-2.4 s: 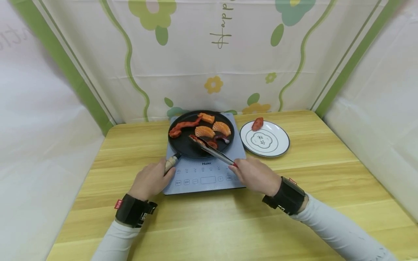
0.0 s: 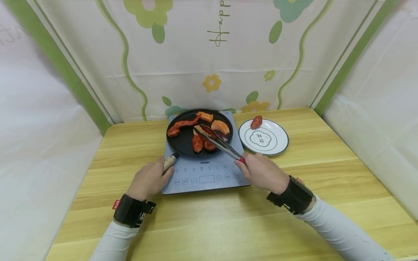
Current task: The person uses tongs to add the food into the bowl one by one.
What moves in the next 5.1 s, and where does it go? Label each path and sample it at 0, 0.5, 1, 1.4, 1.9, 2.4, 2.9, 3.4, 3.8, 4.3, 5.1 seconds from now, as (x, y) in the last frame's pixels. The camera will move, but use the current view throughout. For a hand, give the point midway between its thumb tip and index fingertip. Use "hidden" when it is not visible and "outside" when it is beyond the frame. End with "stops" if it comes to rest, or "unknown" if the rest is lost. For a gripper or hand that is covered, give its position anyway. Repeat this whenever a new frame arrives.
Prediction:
metal tongs with red handle: (221, 144) (226, 145) (232, 145) (235, 145) (240, 145) (246, 144) (254, 144) (259, 144) (263, 143) (268, 142) (272, 140)
right hand: (240, 167) (245, 167) (250, 167) (253, 167) (257, 167) (260, 166) (267, 167) (273, 167) (276, 166) (280, 164) (283, 163)

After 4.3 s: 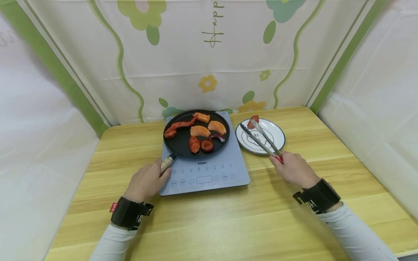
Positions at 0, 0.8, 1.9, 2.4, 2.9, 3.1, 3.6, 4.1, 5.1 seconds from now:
right hand: (276, 163) (280, 161) (281, 159) (280, 157) (278, 156) (278, 156) (274, 156) stops

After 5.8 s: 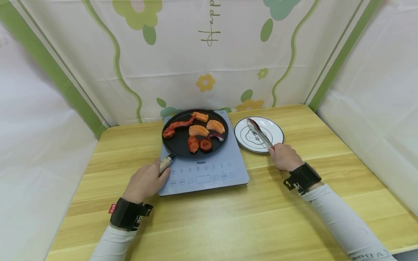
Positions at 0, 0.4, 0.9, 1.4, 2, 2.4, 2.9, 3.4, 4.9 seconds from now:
red chicken wing: (253, 124) (254, 124) (254, 123) (254, 121) (253, 120) (253, 120) (252, 121) (251, 120) (244, 119)

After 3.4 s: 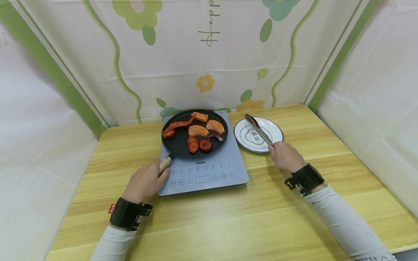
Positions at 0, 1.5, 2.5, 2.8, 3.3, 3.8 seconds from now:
metal tongs with red handle: (260, 131) (255, 131) (251, 132) (249, 132) (245, 133) (241, 136)
red chicken wing: (250, 120) (244, 119) (238, 119) (236, 119) (231, 121) (227, 123)
right hand: (273, 152) (269, 153) (266, 153) (265, 155) (262, 156) (259, 158)

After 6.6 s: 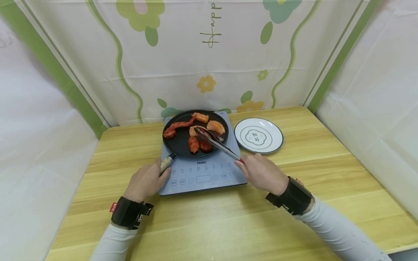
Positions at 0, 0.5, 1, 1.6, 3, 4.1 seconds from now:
metal tongs with red handle: (220, 146) (214, 147) (208, 150) (203, 151) (193, 153) (195, 148)
red chicken wing: (203, 133) (198, 136) (191, 138) (185, 140) (177, 143) (179, 144)
right hand: (240, 168) (235, 170) (229, 171) (223, 171) (213, 172) (214, 168)

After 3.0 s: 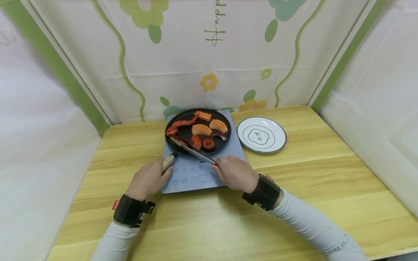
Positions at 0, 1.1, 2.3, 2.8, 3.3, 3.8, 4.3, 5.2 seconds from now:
metal tongs with red handle: (195, 152) (197, 147) (211, 138) (218, 136) (226, 135) (233, 133) (239, 133) (253, 134)
right hand: (215, 172) (217, 168) (230, 162) (236, 161) (244, 159) (250, 159) (256, 157) (270, 157)

